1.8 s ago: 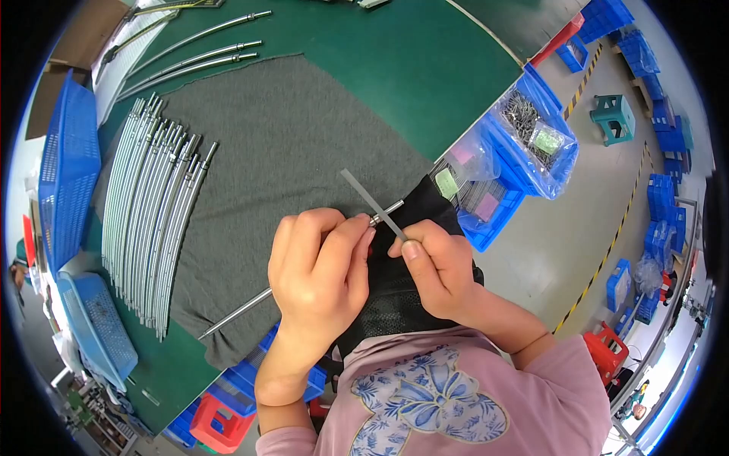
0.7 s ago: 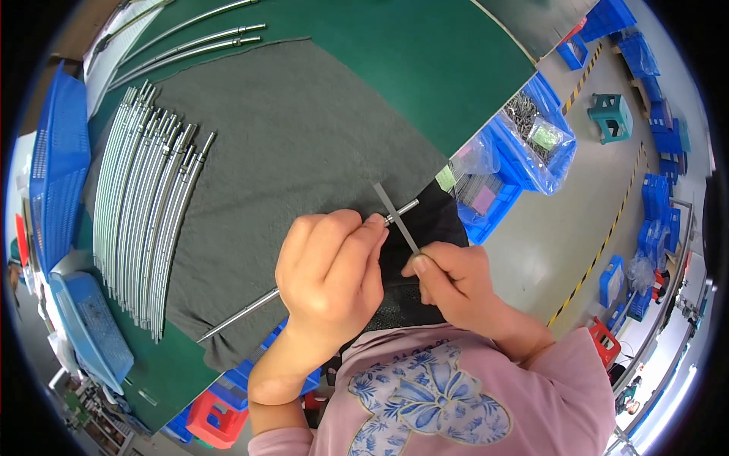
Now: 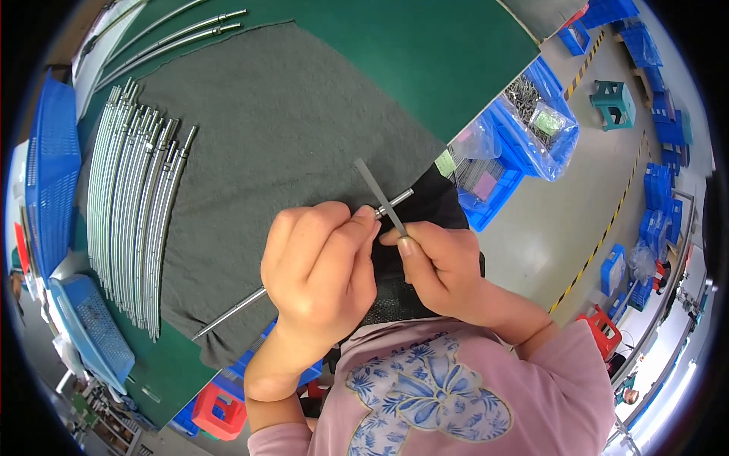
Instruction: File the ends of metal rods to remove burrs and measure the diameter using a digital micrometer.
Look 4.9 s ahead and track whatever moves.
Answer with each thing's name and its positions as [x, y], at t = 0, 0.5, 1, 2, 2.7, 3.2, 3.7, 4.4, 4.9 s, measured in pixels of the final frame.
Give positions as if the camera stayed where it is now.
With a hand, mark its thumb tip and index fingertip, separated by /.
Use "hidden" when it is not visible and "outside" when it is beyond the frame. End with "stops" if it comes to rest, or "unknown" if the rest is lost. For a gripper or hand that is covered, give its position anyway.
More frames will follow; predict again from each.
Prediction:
flat metal file: [382, 197] [374, 193] [383, 199] [424, 211] [379, 198] [368, 182] [372, 186] [384, 190] [392, 199]
right hand: [402, 245]/[395, 242] [406, 239]/[398, 233] [405, 239]/[399, 232] [446, 250]/[425, 253] [411, 242]/[391, 242] [390, 235]/[384, 227] [385, 235]/[382, 226] [386, 233]/[386, 225] [397, 239]/[394, 232]

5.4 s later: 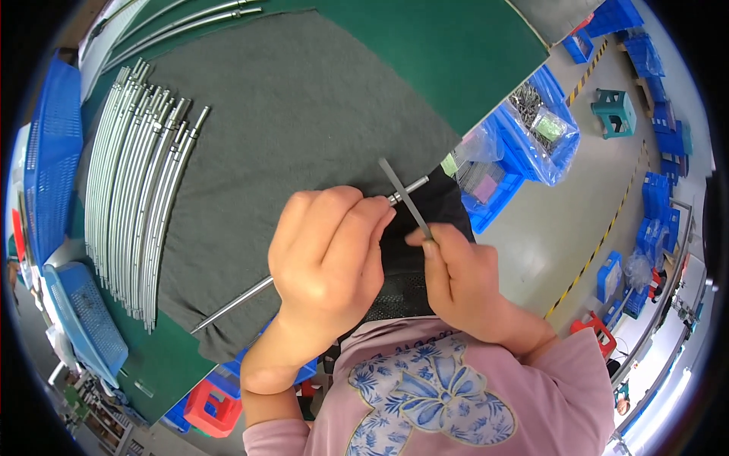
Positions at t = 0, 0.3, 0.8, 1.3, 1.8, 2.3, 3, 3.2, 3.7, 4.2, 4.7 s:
flat metal file: [406, 197] [401, 192] [398, 198] [446, 203] [428, 190] [426, 173] [401, 199] [398, 198] [385, 174] [402, 200] [394, 186]
steel rod with collar: [267, 282] [266, 281] [263, 279] [256, 284] [254, 287] [250, 279] [259, 274] stops
left hand: [371, 212]/[375, 199] [371, 210]/[375, 199] [368, 207]/[372, 200] [361, 209]/[364, 202] [356, 213]/[365, 199] [353, 204]/[357, 186] [365, 204]/[370, 194] [366, 204]/[369, 193] [371, 208]/[375, 198] stops
right hand: [415, 238]/[413, 224] [421, 238]/[420, 223] [425, 244]/[417, 229] [460, 252]/[460, 219] [450, 237]/[451, 212] [460, 220]/[453, 201] [443, 248]/[433, 225] [442, 253]/[427, 227] [436, 249]/[417, 211] [442, 259]/[426, 226] [435, 256]/[420, 218]

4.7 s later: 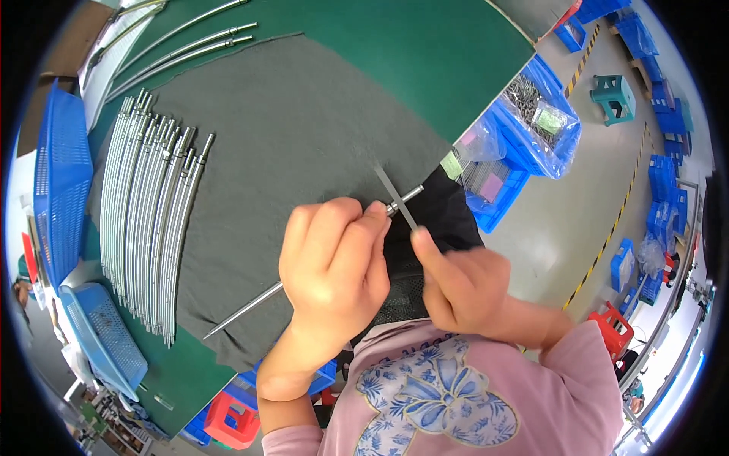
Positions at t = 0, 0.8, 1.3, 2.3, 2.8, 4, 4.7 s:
flat metal file: [396, 198] [377, 175] [377, 177] [389, 199] [384, 189] [407, 205] [381, 176]
right hand: [441, 263]/[422, 228] [447, 260]/[418, 219] [439, 255]/[416, 220] [413, 237]/[401, 216] [409, 236]/[395, 216] [458, 272]/[432, 232] [419, 238]/[400, 214]

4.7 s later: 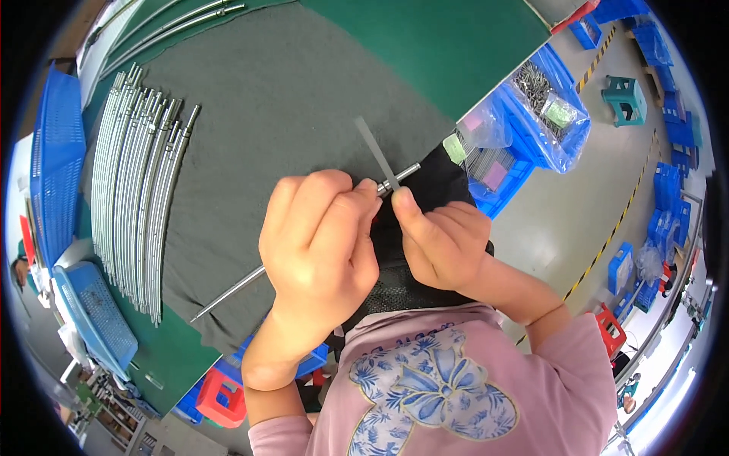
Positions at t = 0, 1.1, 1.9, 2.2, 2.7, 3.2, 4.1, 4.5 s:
flat metal file: [378, 154] [402, 207] [494, 129] [376, 187] [510, 150] [407, 171] [393, 172] [406, 145]
steel rod with collar: [260, 271] [256, 271] [249, 277] [255, 272] [254, 271] [170, 439] [235, 279] [297, 254]
left hand: [362, 203]/[365, 191] [359, 197]/[361, 191] [355, 200]/[353, 195] [358, 196]/[356, 193] [356, 192]/[360, 187] outside [118, 331]/[121, 322] [187, 315]/[193, 317]
right hand: [415, 221]/[396, 194] [432, 236]/[424, 221] [438, 158]/[440, 162] [372, 173]/[388, 177] [453, 164]/[468, 160] [377, 215]/[377, 210] [378, 219]/[367, 241] [404, 184]/[396, 206]

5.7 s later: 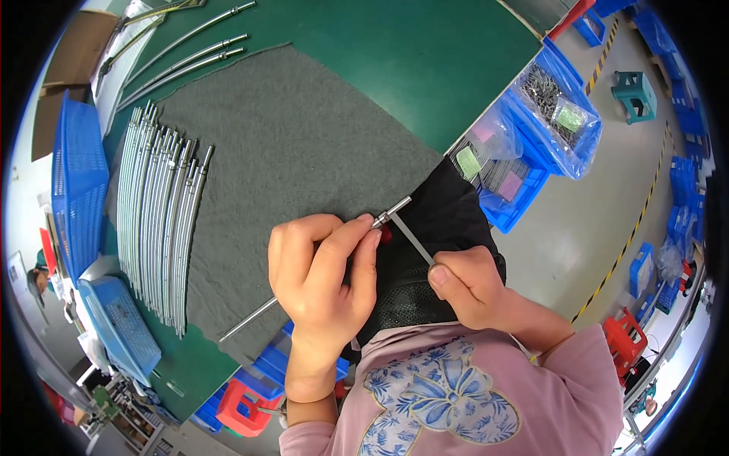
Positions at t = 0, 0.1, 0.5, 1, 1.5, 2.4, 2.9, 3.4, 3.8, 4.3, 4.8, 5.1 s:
flat metal file: [412, 238] [412, 239] [385, 212] [403, 225] [403, 229] [393, 223] [398, 227] [401, 230] [382, 213] [387, 212] [401, 224] [420, 231]
right hand: [428, 272]/[443, 288] [429, 272]/[444, 288] [409, 254]/[426, 275] [414, 260]/[430, 279] [416, 262]/[431, 283] [406, 254]/[422, 273] [399, 248]/[412, 260] [396, 247]/[405, 247] [384, 245]/[393, 239] [403, 250]/[423, 262] [409, 251]/[431, 273] [424, 250]/[434, 254]

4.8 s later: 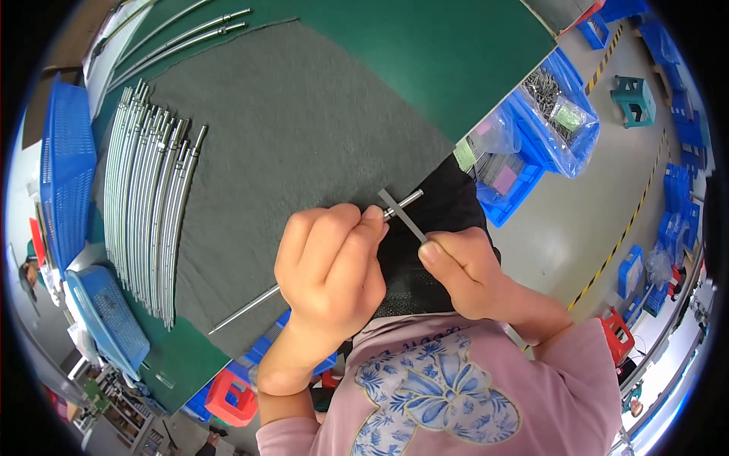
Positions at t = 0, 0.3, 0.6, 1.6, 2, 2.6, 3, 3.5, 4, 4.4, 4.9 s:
flat metal file: [403, 215] [421, 223] [480, 144] [476, 197] [383, 193] [369, 179] [385, 201] [394, 212] [394, 208] [387, 206] [386, 208]
right hand: [412, 244]/[432, 267] [424, 243]/[434, 247] [433, 170]/[431, 150] [456, 227]/[453, 230] [404, 235]/[407, 246] [391, 227]/[396, 234] [392, 233]/[403, 241] [400, 236]/[412, 252] [407, 247]/[420, 268] [402, 241]/[415, 260] [406, 245]/[415, 261]

